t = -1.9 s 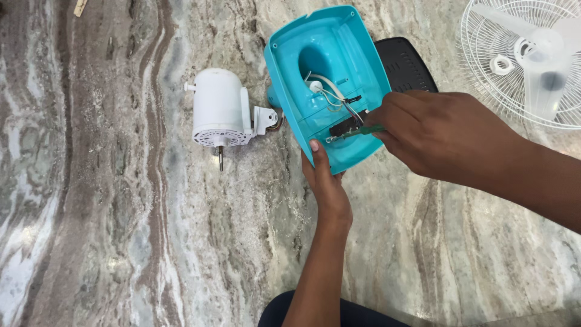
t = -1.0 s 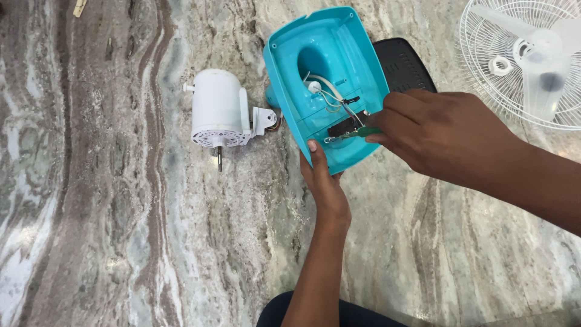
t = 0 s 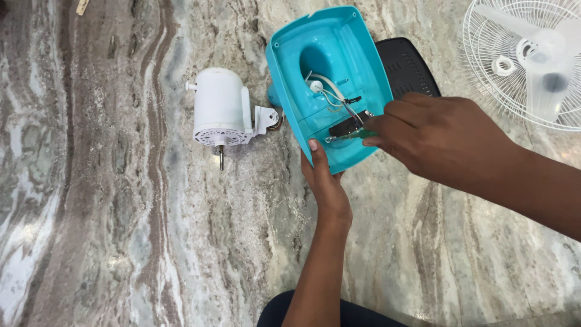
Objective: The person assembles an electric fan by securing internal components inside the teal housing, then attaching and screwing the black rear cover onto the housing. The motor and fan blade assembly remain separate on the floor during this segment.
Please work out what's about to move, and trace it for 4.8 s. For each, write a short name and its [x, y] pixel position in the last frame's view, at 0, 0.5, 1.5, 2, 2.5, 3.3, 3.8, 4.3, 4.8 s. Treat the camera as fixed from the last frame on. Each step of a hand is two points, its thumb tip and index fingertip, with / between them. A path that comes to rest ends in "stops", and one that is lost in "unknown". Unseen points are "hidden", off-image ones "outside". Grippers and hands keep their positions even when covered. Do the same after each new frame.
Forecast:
green-handled screwdriver: [363, 134] [357, 135] [354, 140] [347, 141] [348, 140] [355, 140] [358, 138] [359, 138] [341, 142]
right hand: [375, 148]/[379, 131] [386, 143]/[374, 133] [378, 151]/[368, 132] [390, 151]/[360, 133] [386, 147]/[362, 136] [371, 145]/[366, 140] [366, 146]/[367, 133] [369, 144]/[365, 137] [383, 154]/[354, 135]

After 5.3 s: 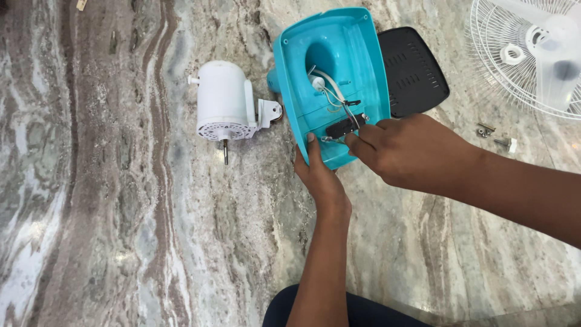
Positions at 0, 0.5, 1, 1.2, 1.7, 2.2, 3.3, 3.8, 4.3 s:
green-handled screwdriver: [341, 140] [341, 144] [345, 141] [348, 141] [403, 131] [407, 118] [391, 109] [388, 111] [386, 114]
left hand: [310, 136]/[315, 126] [308, 138]/[315, 127] [312, 136]/[315, 127] [316, 136]/[319, 129] [296, 138]/[299, 126] stops
right hand: [380, 157]/[349, 137] [371, 157]/[356, 145] [356, 152]/[352, 144] [358, 149]/[354, 146] [398, 138]/[393, 130] [405, 128]/[397, 113] [418, 118]/[398, 106] [418, 119]/[396, 111] [409, 122]/[399, 113]

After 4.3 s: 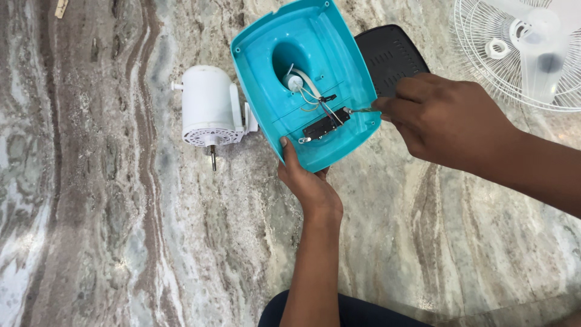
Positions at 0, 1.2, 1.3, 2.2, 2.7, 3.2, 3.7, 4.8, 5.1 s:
teal fan base housing: [306, 84] [298, 83] [298, 83] [293, 82] [294, 82] [301, 83] [305, 85] [309, 79] [321, 83]
green-handled screwdriver: [369, 110] [372, 109] [371, 103] [367, 100] [364, 101] [363, 107] [366, 109] [382, 91] [364, 109]
left hand: [281, 139]/[289, 127] [274, 143]/[279, 130] [276, 141]/[282, 130] [280, 142]/[283, 138] [281, 142]/[282, 146] [285, 141]/[291, 138] [285, 145]/[286, 144] [273, 138]/[278, 116] [277, 140]/[285, 114]
right hand: [392, 118]/[382, 109] [395, 118]/[379, 107] [395, 113]/[379, 99] [394, 111]/[377, 98] [392, 109]/[378, 100] [408, 111]/[375, 101] [384, 114]/[378, 109] [392, 105]/[391, 102] [361, 129]/[346, 105]

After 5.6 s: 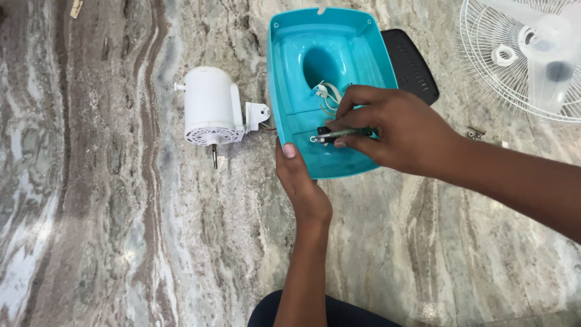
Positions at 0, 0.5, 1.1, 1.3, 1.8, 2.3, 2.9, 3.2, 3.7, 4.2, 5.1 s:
teal fan base housing: [332, 91] [313, 73] [384, 87] [381, 95] [343, 75] [331, 125] [339, 137] [340, 133] [342, 135] [346, 137] [357, 141]
green-handled screwdriver: [350, 133] [337, 123] [424, 42] [421, 47] [380, 118] [341, 187] [355, 113] [342, 121] [352, 120] [362, 112] [383, 98]
white cylindrical capacitor: [321, 91] [321, 91] [321, 91] [321, 91] [321, 91] [321, 91] [362, 117] [346, 127] [346, 130] [343, 130] [370, 132]
left hand: [286, 145]/[298, 119] [269, 165]/[290, 107] [288, 130]/[315, 108] [297, 126]/[322, 110] [271, 131]/[295, 114] [301, 146]/[277, 119] [305, 148]/[295, 124] [302, 145]/[291, 121] [297, 143]/[296, 121] [303, 144]/[295, 121] [317, 134]/[322, 126]
right hand: [343, 147]/[329, 133] [346, 164]/[325, 92] [397, 71]/[409, 74] [395, 75]/[404, 79] [354, 157]/[339, 83] [368, 194]/[337, 167] [372, 127]/[355, 108] [365, 137]/[345, 119] [357, 144]/[346, 119] [353, 137]/[354, 111] [372, 123]/[367, 104]

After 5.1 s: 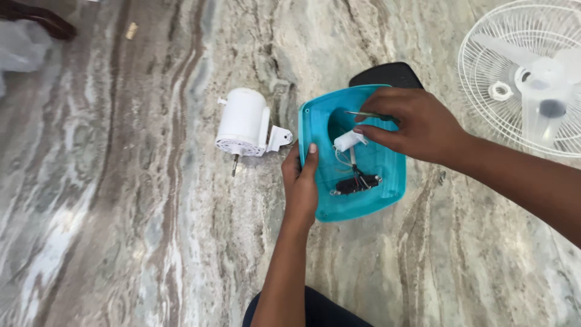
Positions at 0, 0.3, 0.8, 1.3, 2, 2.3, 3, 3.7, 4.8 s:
teal fan base housing: [351, 153] [352, 147] [358, 121] [340, 140] [334, 141] [343, 141] [319, 159] [293, 136] [311, 146]
green-handled screwdriver: [372, 115] [377, 109] [457, 120] [425, 129] [402, 110] outside [350, 84] [302, 110] [447, 134]
black vented cover: [389, 77] [389, 77] [389, 77] [389, 77] [411, 89] [439, 50] [387, 149] [355, 150] [363, 128]
white cylindrical capacitor: [349, 140] [379, 138] [379, 138] [379, 138] [379, 138] [379, 138] hidden hidden hidden
left hand: [315, 144]/[322, 138] [315, 140]/[324, 137] [324, 117]/[327, 112] [305, 141]/[309, 140] [297, 146]/[303, 142] [309, 153]/[304, 143] [302, 169]/[326, 154] [306, 164]/[329, 150] [313, 163]/[322, 147]
right hand: [362, 136]/[359, 120] [378, 126]/[378, 112] [465, 132]/[471, 125] [423, 140]/[422, 128] [409, 114]/[418, 102] [473, 1]/outside [351, 90]/[335, 84] [316, 99]/[287, 93] [431, 115]/[423, 132]

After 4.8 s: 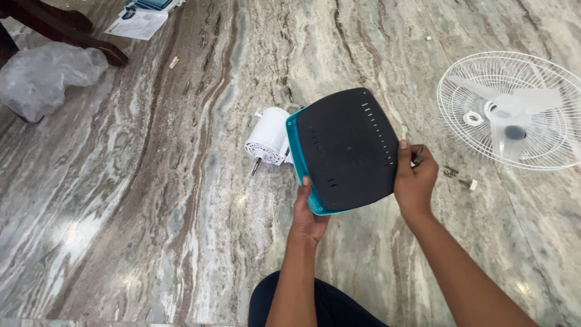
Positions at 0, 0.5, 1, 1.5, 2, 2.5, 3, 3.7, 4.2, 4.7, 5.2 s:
teal fan base housing: [304, 165] [301, 178] [297, 171] [308, 206] [296, 145] [325, 150] [326, 151] [321, 150] [319, 151] [304, 144] [300, 143]
green-handled screwdriver: [418, 158] [391, 156] [404, 160] [408, 161] [399, 173] [391, 188] [374, 162] [352, 161] [358, 130] [352, 130] [352, 141]
black vented cover: [348, 149] [338, 153] [342, 155] [339, 156] [344, 162] [342, 185] [343, 189] [338, 190] [340, 195] [332, 189] [325, 186]
left hand: [305, 178]/[315, 170] [315, 181]/[317, 168] [320, 183]/[319, 168] [313, 194]/[322, 175] [323, 175]/[311, 165] [331, 176]/[317, 167] [337, 185]/[319, 168] [321, 170]/[300, 152] [316, 171]/[302, 154] [297, 164]/[281, 150] [286, 165]/[272, 152]
right hand: [403, 141]/[399, 157] [386, 150]/[393, 158] [383, 157]/[388, 147] [382, 163]/[385, 154] [378, 175]/[385, 146] [374, 195]/[380, 162] [356, 164]/[360, 144] [344, 163]/[345, 147] [355, 155]/[352, 142] [335, 138]/[331, 135] [335, 132]/[320, 129]

